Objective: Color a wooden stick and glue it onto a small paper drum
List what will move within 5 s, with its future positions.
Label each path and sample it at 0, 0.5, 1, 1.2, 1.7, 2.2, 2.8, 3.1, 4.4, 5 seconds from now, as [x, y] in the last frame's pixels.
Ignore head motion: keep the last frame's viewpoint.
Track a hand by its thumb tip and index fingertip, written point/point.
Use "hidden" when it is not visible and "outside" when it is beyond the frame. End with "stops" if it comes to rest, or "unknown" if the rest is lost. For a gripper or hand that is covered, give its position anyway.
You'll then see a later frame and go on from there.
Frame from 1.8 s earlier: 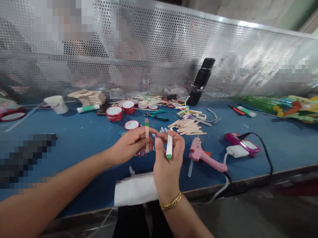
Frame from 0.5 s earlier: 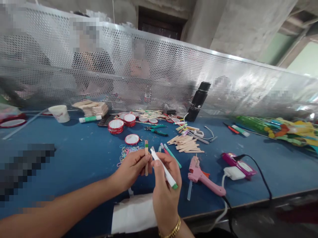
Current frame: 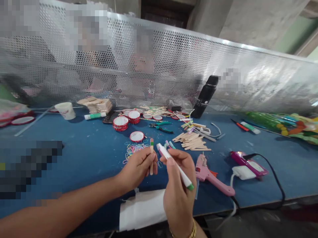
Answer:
wooden stick with colored tip: [152, 155] [149, 151] [144, 147] [149, 142] [145, 140] [150, 150] [152, 154] stops
white marker with green end: [175, 167] [169, 166] [139, 192] [138, 193] [143, 190] [176, 162] [163, 165] stops
folded white cloth: [144, 209] [144, 209] [149, 210] [149, 210] [151, 203] [157, 194] stops
left hand: [158, 152]/[156, 165] [156, 149]/[154, 161] [150, 145]/[149, 153] [154, 141]/[153, 149] [150, 139]/[150, 146] [155, 148]/[154, 159] [157, 153]/[155, 164] stops
right hand: [171, 157]/[168, 155] [164, 156]/[161, 155] [134, 183]/[131, 178] [131, 186]/[130, 183] [137, 182]/[138, 181] [170, 156]/[165, 146] [160, 159]/[159, 158] stops

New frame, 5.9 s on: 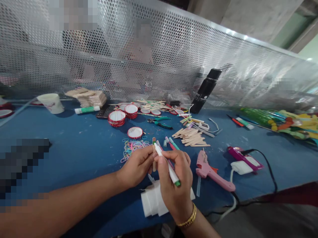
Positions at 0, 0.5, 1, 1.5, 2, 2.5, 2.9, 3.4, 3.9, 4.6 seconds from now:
white marker with green end: [167, 165] [168, 165] [166, 165] [167, 165] [167, 165] [179, 164] [193, 155] [180, 157] [176, 156] [164, 146]
left hand: [160, 153]/[158, 163] [160, 153]/[158, 163] [160, 152]/[157, 162] [160, 152]/[158, 162] [160, 152]/[158, 162] [159, 150]/[157, 162] [157, 149]/[158, 161] stops
right hand: [163, 158]/[162, 157] [163, 158]/[162, 158] [163, 158]/[162, 158] [163, 159]/[161, 158] [163, 159]/[161, 159] [168, 159]/[165, 153] [192, 155]/[189, 148] [180, 156]/[180, 157] [177, 154]/[177, 156] [169, 148]/[173, 150]

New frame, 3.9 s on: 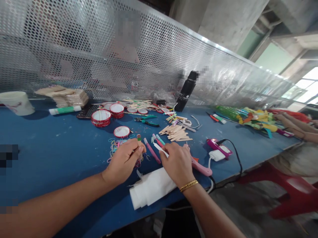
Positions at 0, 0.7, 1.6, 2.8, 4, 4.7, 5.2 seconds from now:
wooden stick with colored tip: [140, 145] [140, 146] [139, 146] [137, 144] [134, 144] [127, 137] [126, 134]
white marker with green end: [162, 151] [151, 143] [154, 142] [154, 142] [154, 142] hidden hidden
bright pink marker: [160, 143] [160, 143] [164, 141] [155, 122] [139, 94] [137, 110] [134, 117]
left hand: [142, 146]/[143, 156] [142, 147]/[141, 160] [142, 145]/[143, 155] [141, 143]/[141, 156] [139, 140]/[141, 152] [132, 136]/[133, 146] [132, 135]/[133, 146]
right hand: [163, 150]/[163, 152] [156, 146]/[160, 147] [166, 142]/[167, 146] [145, 133]/[147, 123] [138, 109]/[139, 107] [138, 128]/[135, 126] [136, 131]/[134, 130]

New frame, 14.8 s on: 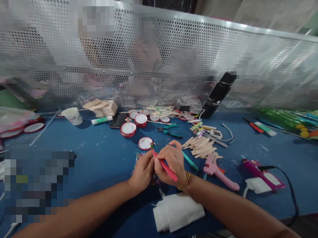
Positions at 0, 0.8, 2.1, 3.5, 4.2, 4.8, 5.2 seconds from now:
bright pink marker: [165, 166] [166, 166] [164, 162] [164, 162] [167, 152] [169, 164] [169, 161]
right hand: [157, 158]/[158, 161] [158, 156]/[159, 159] [156, 154]/[158, 156] [157, 154]/[158, 156] [159, 148]/[158, 146] [159, 158]/[159, 157] [159, 154]/[160, 155]

